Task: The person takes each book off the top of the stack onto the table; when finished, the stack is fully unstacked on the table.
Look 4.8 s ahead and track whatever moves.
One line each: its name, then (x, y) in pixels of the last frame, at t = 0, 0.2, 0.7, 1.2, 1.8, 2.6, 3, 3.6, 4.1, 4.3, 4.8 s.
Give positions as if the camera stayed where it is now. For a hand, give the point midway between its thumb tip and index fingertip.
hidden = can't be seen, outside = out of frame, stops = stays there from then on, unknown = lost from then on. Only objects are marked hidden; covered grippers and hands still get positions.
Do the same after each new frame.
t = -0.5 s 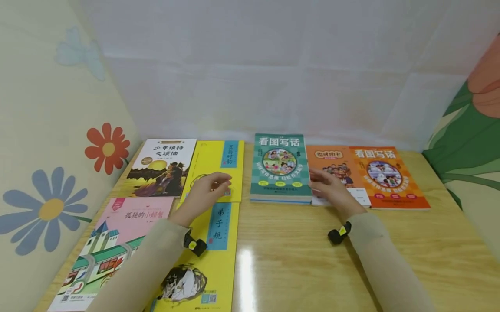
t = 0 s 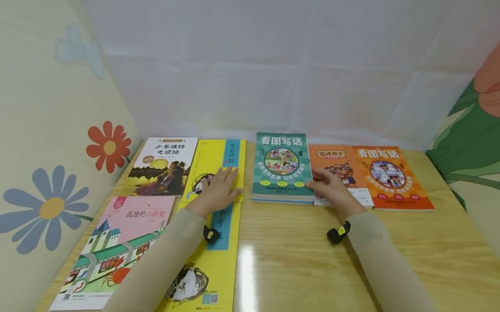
green picture-writing book (看图写话): (282, 164) (282, 163) (285, 166) (294, 170) (296, 176) (291, 237) (286, 254) (278, 255) stops
right hand: (291, 174) (290, 174) (294, 177) (303, 178) (306, 179) (308, 248) (301, 263) (292, 259) (298, 196) (297, 183) (291, 184)

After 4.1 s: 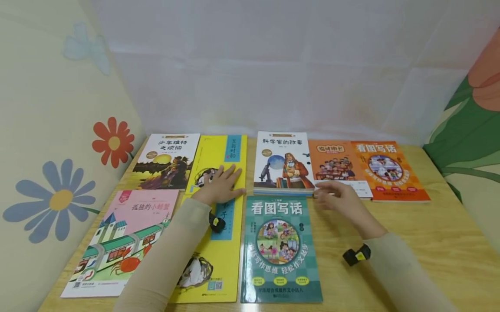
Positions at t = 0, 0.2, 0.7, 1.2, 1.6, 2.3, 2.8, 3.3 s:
right hand: (299, 188) (298, 176) (292, 178) (293, 179) (295, 179) (299, 179) (295, 168) (299, 167)

